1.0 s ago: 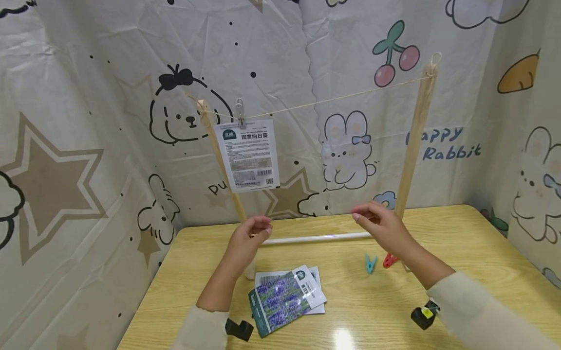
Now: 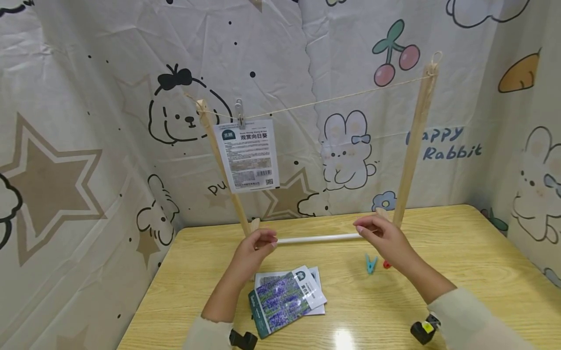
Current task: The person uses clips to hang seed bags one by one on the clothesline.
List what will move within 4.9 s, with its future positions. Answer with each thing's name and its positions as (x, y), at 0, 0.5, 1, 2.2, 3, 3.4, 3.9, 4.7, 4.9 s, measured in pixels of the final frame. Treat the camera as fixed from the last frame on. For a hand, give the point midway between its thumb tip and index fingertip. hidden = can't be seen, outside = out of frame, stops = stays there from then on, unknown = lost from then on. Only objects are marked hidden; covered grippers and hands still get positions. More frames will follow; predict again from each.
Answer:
left hand: (275, 238) (280, 246) (282, 252) (283, 263) (284, 272) (285, 278) stops
right hand: (353, 225) (355, 232) (356, 238) (360, 246) (361, 248) (361, 251) (361, 254) (361, 258) (361, 258)

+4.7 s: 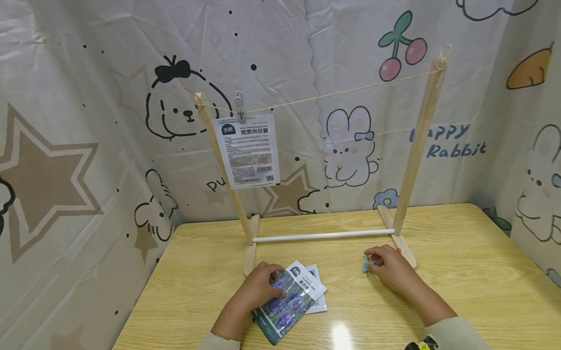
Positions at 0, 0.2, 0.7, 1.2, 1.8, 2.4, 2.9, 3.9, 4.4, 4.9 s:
lavender seed packet: (288, 301) (287, 301) (288, 301) (287, 300) (287, 297) (287, 296) (288, 292) (290, 283) (291, 276) (293, 272)
left hand: (285, 280) (285, 279) (284, 278) (282, 277) (281, 272) (279, 271) (279, 271) (278, 262) (278, 260) (278, 256)

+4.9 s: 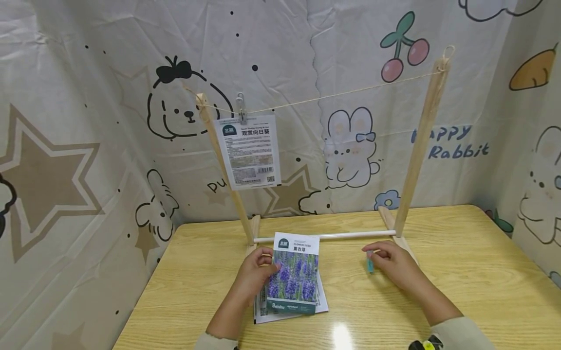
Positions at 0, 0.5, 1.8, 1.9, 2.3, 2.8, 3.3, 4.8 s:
lavender seed packet: (294, 273) (294, 270) (292, 262) (292, 261) (293, 259) (292, 256) (290, 250) (292, 234)
blue clothespin: (370, 262) (369, 258) (369, 254) (369, 254) (370, 253) (370, 254) (369, 252) (369, 247)
left hand: (278, 257) (278, 256) (274, 251) (275, 251) (275, 249) (274, 246) (272, 242) (274, 226)
right hand: (362, 248) (362, 246) (362, 242) (364, 242) (364, 241) (364, 241) (363, 240) (362, 235)

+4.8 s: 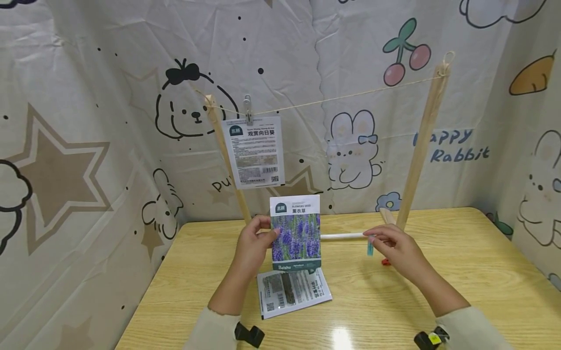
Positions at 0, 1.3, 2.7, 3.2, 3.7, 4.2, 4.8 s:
lavender seed packet: (295, 232) (295, 224) (298, 211) (300, 204) (299, 198) (298, 192) (299, 182)
blue clothespin: (370, 246) (370, 239) (373, 230) (374, 225) (375, 221) (372, 218) (373, 213)
left hand: (277, 225) (275, 217) (277, 205) (278, 199) (276, 193) (276, 188) (276, 179)
right hand: (364, 235) (363, 229) (366, 221) (366, 216) (367, 213) (365, 208) (364, 204)

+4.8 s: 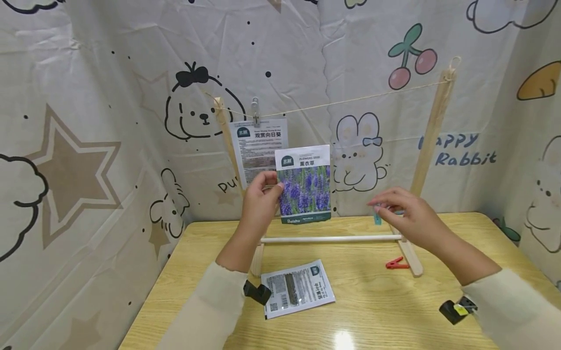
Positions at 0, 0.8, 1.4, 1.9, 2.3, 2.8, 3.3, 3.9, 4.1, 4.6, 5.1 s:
lavender seed packet: (304, 184) (307, 174) (305, 165) (304, 161) (306, 158) stops
blue clothespin: (378, 215) (380, 209) (380, 204) (379, 199) (382, 186) (381, 175) (372, 162) (363, 140) (359, 134) (354, 122) (345, 111)
left hand: (282, 180) (284, 170) (282, 162) (282, 160) (283, 157) stops
right hand: (368, 206) (372, 200) (373, 197) (372, 191) (375, 180) (376, 169) (371, 158) (364, 134) (361, 127) (354, 114) (347, 104)

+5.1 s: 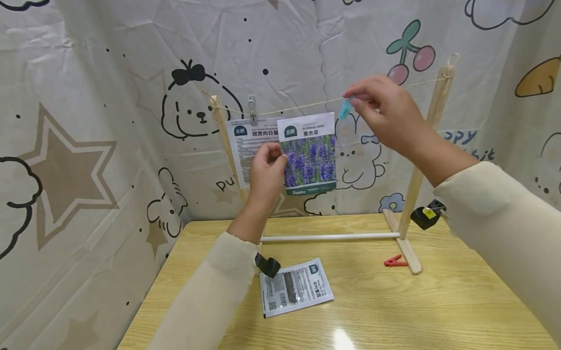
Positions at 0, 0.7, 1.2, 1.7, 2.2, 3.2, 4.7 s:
blue clothespin: (345, 109) (330, 97) (321, 93) (315, 99) (312, 105) stops
right hand: (347, 102) (332, 88) (323, 82) (315, 89) (313, 96) (311, 99) (324, 102)

